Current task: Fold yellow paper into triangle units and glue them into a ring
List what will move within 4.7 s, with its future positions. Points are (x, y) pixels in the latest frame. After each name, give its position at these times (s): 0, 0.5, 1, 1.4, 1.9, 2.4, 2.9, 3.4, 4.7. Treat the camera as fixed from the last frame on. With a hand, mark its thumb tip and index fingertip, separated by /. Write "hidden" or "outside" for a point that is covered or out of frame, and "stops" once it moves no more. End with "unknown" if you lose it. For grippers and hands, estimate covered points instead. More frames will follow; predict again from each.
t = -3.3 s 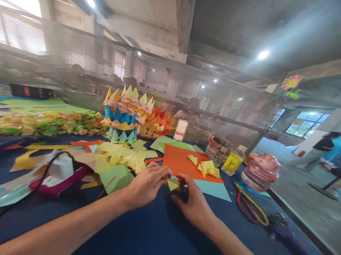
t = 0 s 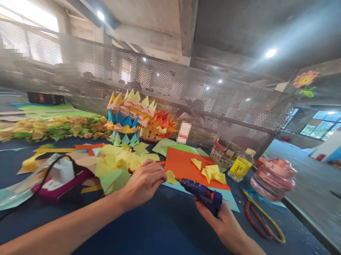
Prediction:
dark blue hot glue gun: (204, 193) (200, 200) (199, 201) (199, 201) (202, 199) (208, 199) (292, 238) outside outside
chain of glued yellow paper triangles: (170, 177) (171, 182) (172, 183) (171, 183) (170, 178) (170, 175) (171, 181) (173, 187) (173, 188)
folded yellow paper triangle: (197, 164) (197, 164) (197, 164) (197, 164) (197, 164) (197, 164) (197, 164) (197, 164) (184, 181)
left hand: (165, 176)/(165, 182) (167, 179)/(168, 186) (167, 180)/(169, 187) (166, 179)/(168, 187) (163, 175)/(166, 182) (163, 172)/(165, 179) (166, 177)/(166, 185) (168, 183)/(168, 191) (167, 184)/(166, 192)
right hand: (198, 203)/(197, 206) (196, 209)/(195, 209) (195, 211)/(196, 211) (196, 211)/(195, 210) (198, 208)/(199, 210) (204, 204)/(205, 205) (284, 242)/(284, 230) (305, 248)/(305, 233) (190, 178)/(189, 178)

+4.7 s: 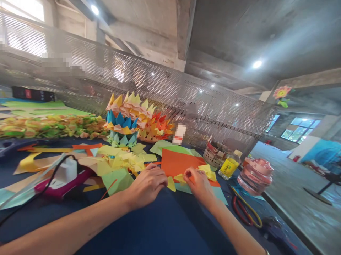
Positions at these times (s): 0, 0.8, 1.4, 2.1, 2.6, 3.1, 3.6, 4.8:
chain of glued yellow paper triangles: (171, 184) (171, 183) (171, 183) (170, 183) (170, 184) (173, 186) (169, 188) (173, 193)
folded yellow paper triangle: (180, 178) (183, 178) (179, 184) (176, 185) (175, 185) (179, 187) (178, 190) (178, 194)
left hand: (166, 181)/(165, 188) (168, 183)/(164, 185) (167, 184)/(163, 185) (166, 183)/(163, 186) (165, 183)/(163, 187) (166, 183)/(164, 188) (170, 187)/(177, 177) (171, 190)/(172, 193)
right hand: (185, 175)/(185, 176) (184, 179)/(184, 182) (178, 186)/(178, 191) (177, 186)/(174, 190) (176, 187)/(173, 191) (174, 193)/(175, 185) (175, 192)/(176, 193) (171, 196)/(173, 198)

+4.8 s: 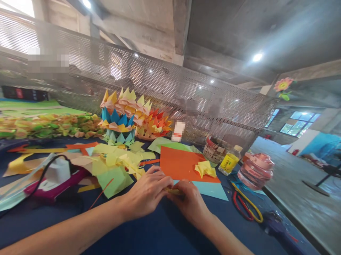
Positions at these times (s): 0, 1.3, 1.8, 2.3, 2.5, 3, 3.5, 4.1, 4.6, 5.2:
dark blue hot glue gun: (279, 227) (279, 227) (275, 217) (271, 203) (227, 181) (199, 184) (196, 190) (196, 192) (199, 192) (211, 194)
chain of glued yellow paper triangles: (172, 191) (174, 185) (174, 185) (174, 187) (172, 183) (170, 180) (171, 182) (172, 184) (172, 183) (172, 179)
left hand: (170, 188)/(171, 191) (169, 183)/(170, 189) (169, 182)/(169, 188) (170, 185)/(170, 190) (169, 182)/(168, 187) (167, 178)/(166, 183) (166, 181)/(167, 187) (166, 183)/(168, 187) (165, 182)/(169, 186) (165, 178)/(167, 184)
right hand: (170, 194)/(173, 195) (287, 223)/(277, 217) unknown

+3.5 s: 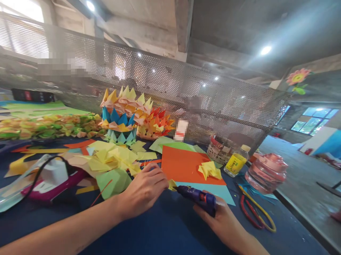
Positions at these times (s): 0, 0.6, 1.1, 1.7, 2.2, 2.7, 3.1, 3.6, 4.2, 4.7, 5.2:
dark blue hot glue gun: (198, 197) (198, 199) (201, 200) (216, 204) (261, 229) outside stops
folded yellow paper triangle: hidden hidden hidden hidden hidden hidden (213, 168) (220, 157) (181, 188) (179, 191) (178, 192)
right hand: (195, 205)/(196, 207) (194, 207)/(198, 210) (197, 206)/(198, 208) (210, 206)/(214, 208) unknown

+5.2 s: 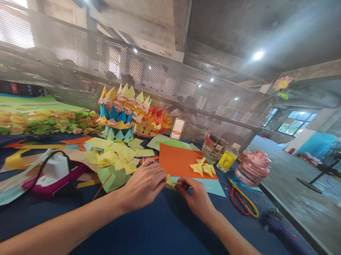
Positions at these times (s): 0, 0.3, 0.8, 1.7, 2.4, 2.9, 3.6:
chain of glued yellow paper triangles: (170, 181) (169, 181) (170, 185) (171, 194) (170, 198) (171, 191) (176, 185)
folded yellow paper triangle: (175, 185) (175, 185) (177, 187) (177, 196) (172, 199) (175, 192) hidden
left hand: (167, 179)/(163, 184) (166, 179)/(163, 185) (168, 181)/(165, 187) (169, 190)/(165, 194) (167, 188)/(164, 197) (167, 185)/(164, 192) (165, 183)/(174, 189)
right hand: (178, 185)/(177, 189) (178, 185)/(177, 189) (176, 187)/(175, 186) (171, 192)/(170, 195) (169, 194)/(169, 199) (169, 194)/(171, 189) (173, 191)/(173, 182)

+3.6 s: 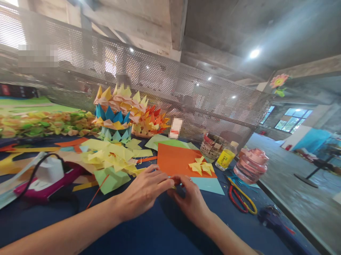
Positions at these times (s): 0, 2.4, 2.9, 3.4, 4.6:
dark blue hot glue gun: (277, 222) hidden (192, 179) (190, 187) (191, 188)
chain of glued yellow paper triangles: (175, 184) (168, 179) (164, 172) stops
left hand: (163, 183)/(172, 188) (160, 175)/(166, 182) (156, 169)/(162, 175) (160, 172)/(164, 178) (158, 170)/(163, 175)

